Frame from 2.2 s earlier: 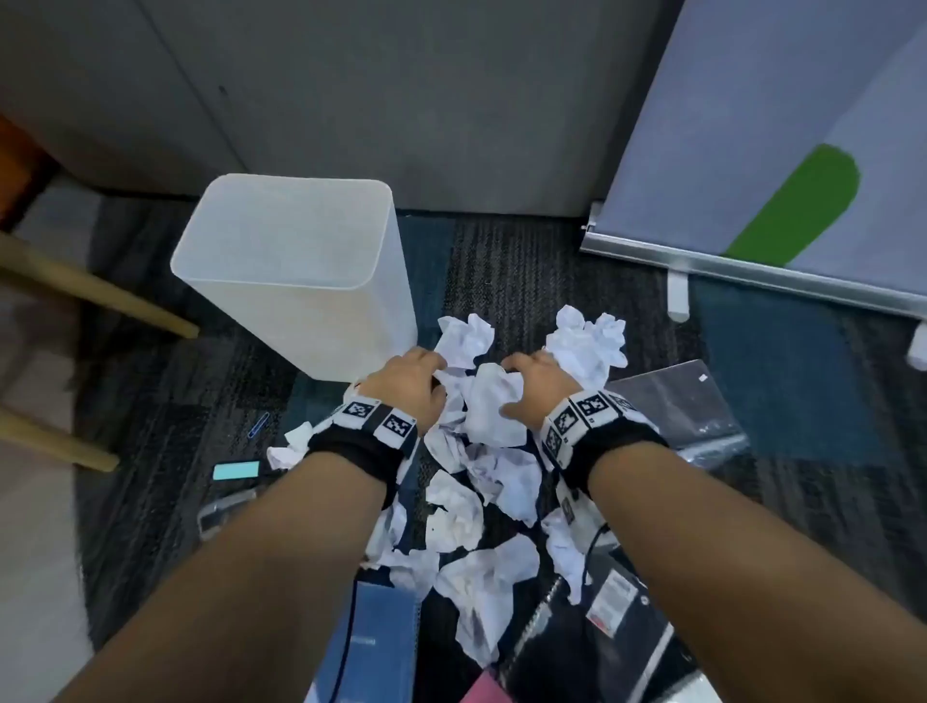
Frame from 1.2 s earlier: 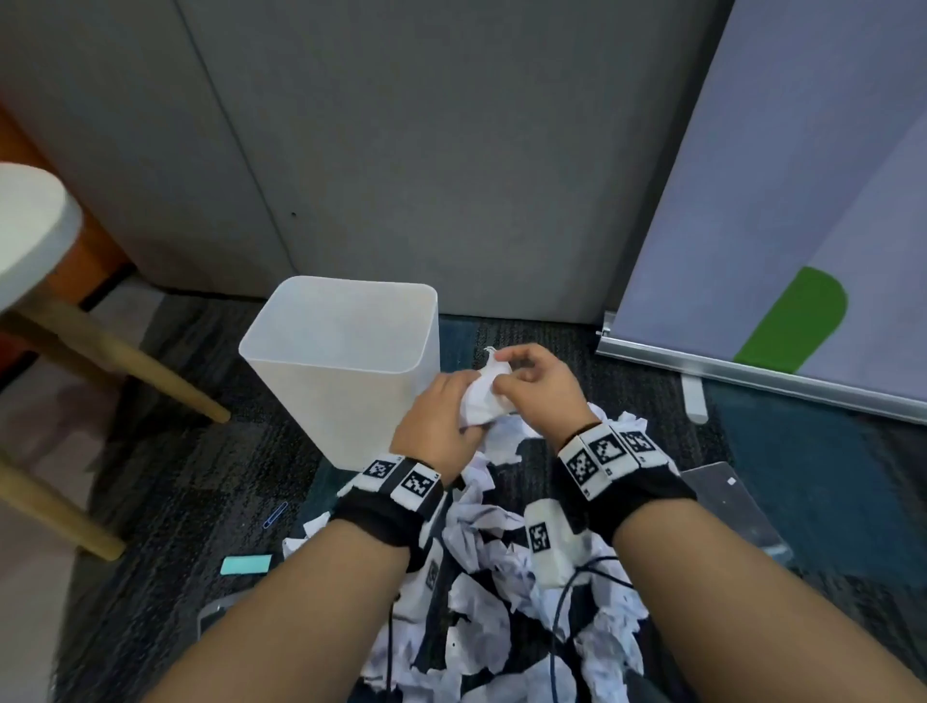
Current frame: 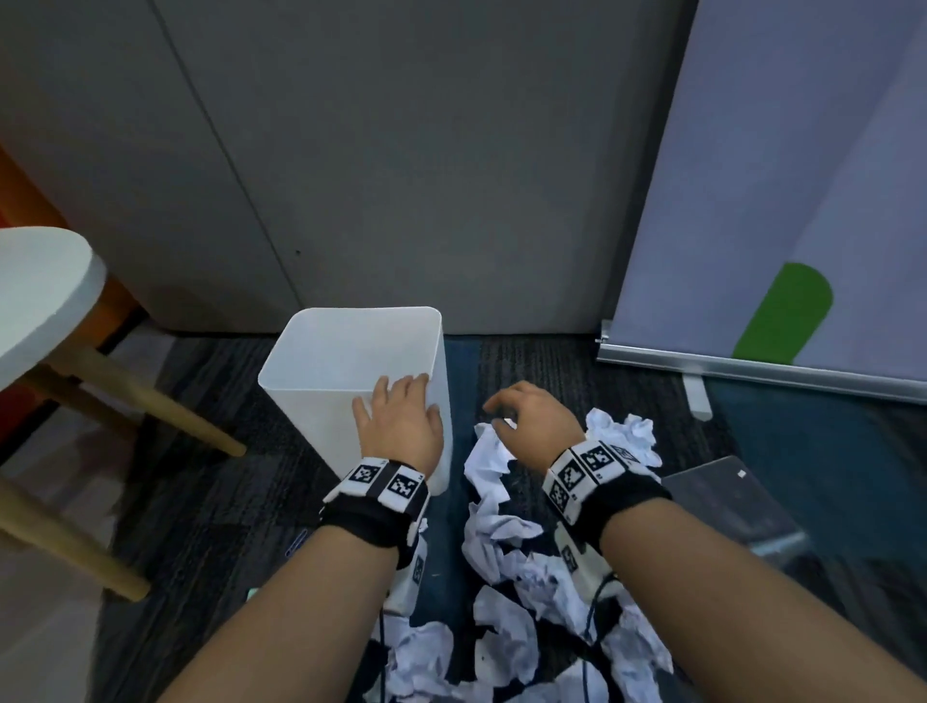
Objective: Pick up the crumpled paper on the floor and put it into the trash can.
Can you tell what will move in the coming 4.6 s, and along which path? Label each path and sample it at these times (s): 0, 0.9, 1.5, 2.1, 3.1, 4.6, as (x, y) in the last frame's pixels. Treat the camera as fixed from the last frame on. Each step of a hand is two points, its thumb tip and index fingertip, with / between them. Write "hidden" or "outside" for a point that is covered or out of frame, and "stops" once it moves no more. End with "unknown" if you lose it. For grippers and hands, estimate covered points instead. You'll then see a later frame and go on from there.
crumpled white paper: (547, 587) (547, 587) (503, 430) (360, 306) hidden hidden
left hand: (431, 400)/(418, 364) (537, 515)/(526, 491) (517, 452)/(493, 392) (381, 336)/(354, 289) (457, 412)/(453, 392) (594, 485)/(544, 433)
right hand: (494, 418)/(484, 408) (568, 550)/(554, 541) (497, 392)/(499, 402) (406, 375)/(399, 348) (472, 405)/(465, 391) (558, 436)/(568, 423)

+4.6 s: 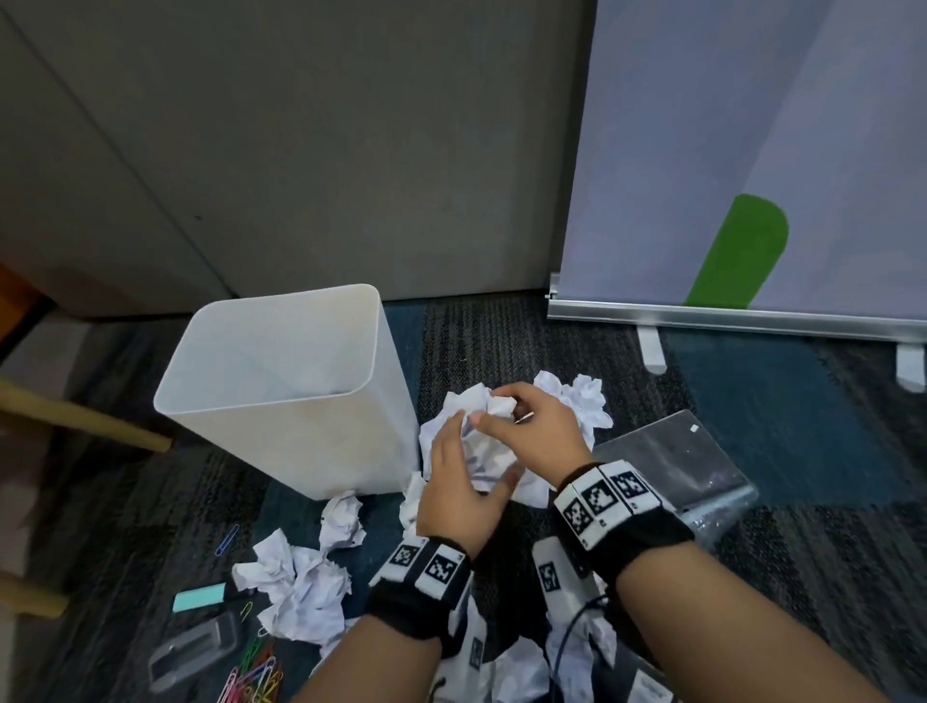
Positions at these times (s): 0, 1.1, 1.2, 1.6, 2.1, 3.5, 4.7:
crumpled white paper: (472, 432) (315, 380) (295, 387) hidden hidden hidden hidden
crumpled white paper: hidden hidden hidden hidden (582, 547) (424, 375) (334, 368)
left hand: (519, 464)/(465, 410) (320, 384)/(306, 345) (327, 399)/(335, 382) (395, 417)/(399, 371) (504, 492)/(515, 454) (415, 394)/(404, 364) (495, 489)/(505, 464)
right hand: (477, 414)/(490, 396) (333, 411)/(333, 387) (341, 401)/(341, 393) (425, 394)/(415, 367) (570, 591)/(570, 528) (429, 382)/(435, 353) (543, 514)/(544, 491)

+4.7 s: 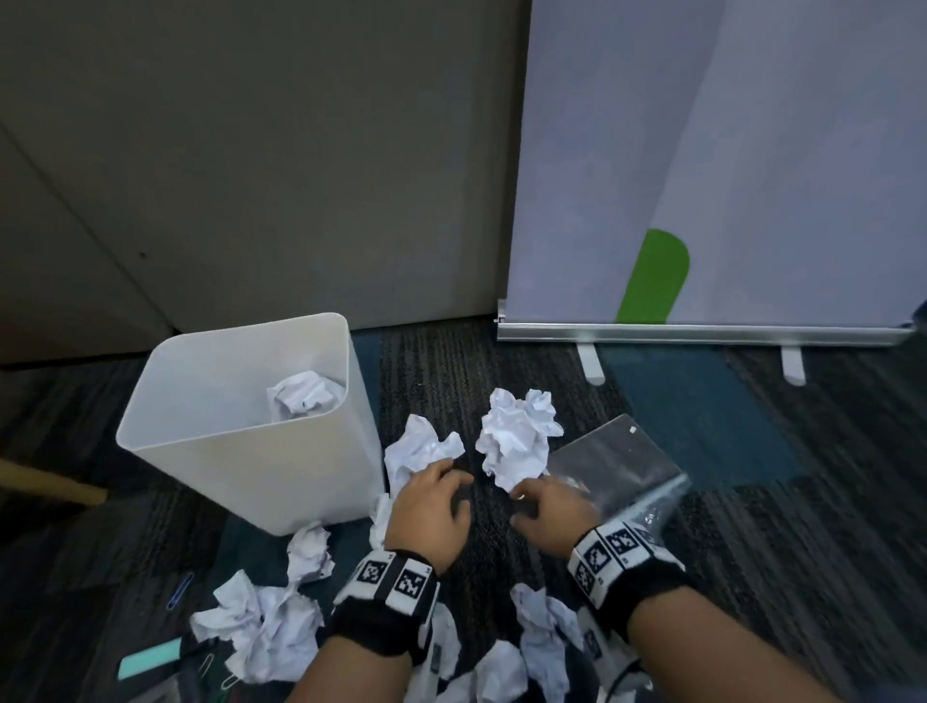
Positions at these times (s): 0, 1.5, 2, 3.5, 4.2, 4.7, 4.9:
crumpled white paper: hidden (327, 332) (287, 395) (304, 395) stops
crumpled white paper: (492, 675) (492, 675) (492, 675) (473, 541) (374, 368) (268, 369) (222, 416)
left hand: (466, 496)/(473, 473) (294, 372)/(272, 324) (307, 419)/(318, 399) (465, 540)/(438, 509) (354, 398)/(325, 372) (226, 383)/(168, 352) (246, 400)/(191, 353)
right hand: (511, 516)/(509, 495) (408, 443)/(407, 422) (398, 502)/(400, 488) (503, 565)/(487, 544) (388, 393)/(392, 363) (335, 385)/(347, 346) (376, 400)/(374, 375)

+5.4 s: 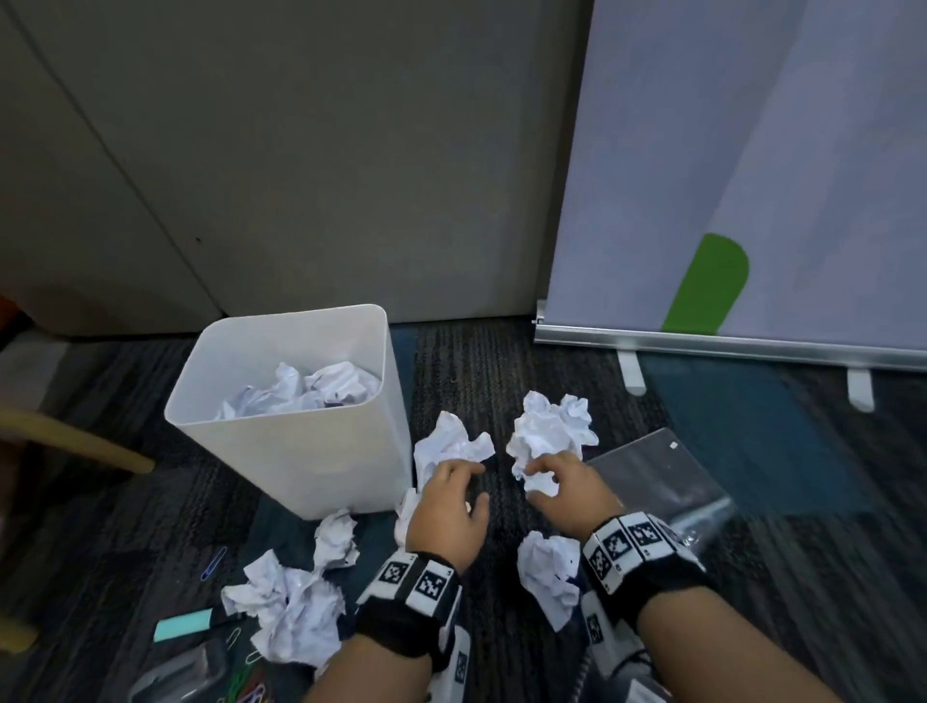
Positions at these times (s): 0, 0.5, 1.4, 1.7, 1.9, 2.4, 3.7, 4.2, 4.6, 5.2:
crumpled white paper: (549, 574) (538, 580) (433, 384) (306, 340) (281, 363) (285, 345) stops
crumpled white paper: (407, 517) (407, 517) (407, 517) (407, 517) (407, 517) (407, 517) (438, 440) (345, 336) (335, 358) (329, 363)
left hand: (485, 491)/(486, 468) (496, 541)/(497, 516) (439, 400)/(422, 385) (314, 353)/(290, 344) (279, 359)/(234, 358) (434, 465)/(441, 449) (449, 469)/(423, 417) (348, 369)/(305, 310) (343, 363)/(287, 319) (493, 436)/(491, 401)
right hand: (528, 491)/(525, 471) (546, 586)/(531, 566) (444, 394)/(444, 362) (411, 375)/(416, 343) (405, 397)/(404, 370) (444, 463)/(439, 451) (471, 420)/(454, 418) (410, 353)/(399, 335) (419, 393)/(404, 383) (524, 431)/(511, 419)

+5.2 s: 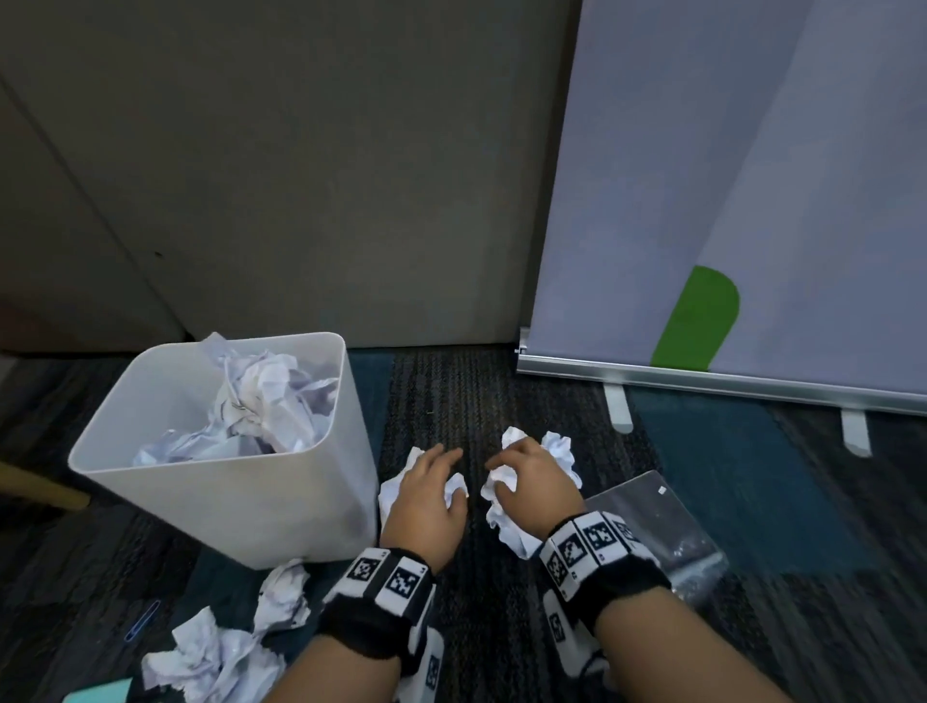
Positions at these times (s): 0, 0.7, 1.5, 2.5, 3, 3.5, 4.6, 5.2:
large crumpled white paper: (514, 493) (522, 490) (501, 502) (286, 333) (223, 355) (224, 403) (210, 413) (210, 413)
small crumpled white paper: (559, 454) (559, 454) (559, 454) (559, 454) (559, 454) (559, 454) (536, 468) (533, 469)
left hand: (460, 484)/(461, 443) (451, 489)/(455, 455) (454, 502)/(457, 467) (233, 379)/(223, 365) (199, 415)/(188, 341) (256, 413)/(274, 413) (483, 548)/(490, 513) (474, 598)/(492, 545)
right hand: (497, 478)/(483, 463) (534, 543)/(538, 523) (516, 522)/(507, 500) (314, 302)/(320, 290) (258, 376)/(254, 362) (280, 427)/(288, 410) (521, 498)/(512, 489) (538, 505)/(518, 482)

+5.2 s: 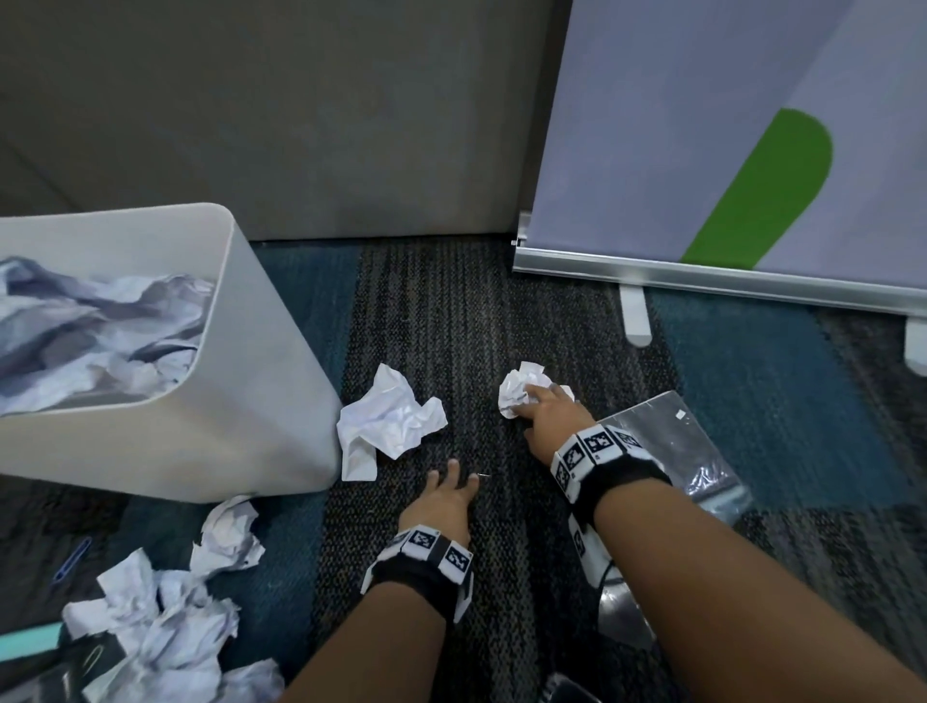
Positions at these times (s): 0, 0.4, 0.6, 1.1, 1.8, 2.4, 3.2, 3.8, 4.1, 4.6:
small crumpled white paper: (527, 390) (508, 407) (484, 391) (323, 277) (167, 333) (188, 334) stops
crumpled white paper: (385, 420) (385, 420) (385, 420) (385, 420) (385, 420) (385, 420) (385, 420) (404, 437) (413, 392) (8, 147)
left hand: (453, 532)/(475, 474) (473, 534)/(474, 470) (503, 482)/(451, 406) (312, 320)/(276, 241) (88, 368)/(132, 335) (283, 424)/(311, 371) (380, 590)/(390, 516) (374, 588)/(394, 517) (412, 524)/(355, 435) (140, 342)/outside
right hand: (531, 432)/(508, 405) (510, 443)/(494, 431) (496, 426)/(480, 417) (305, 310)/(291, 276) (132, 355)/(162, 364) (311, 349)/(289, 326) (388, 487)/(360, 462) (411, 467)/(394, 455) (436, 410)/(417, 398) (6, 168)/outside

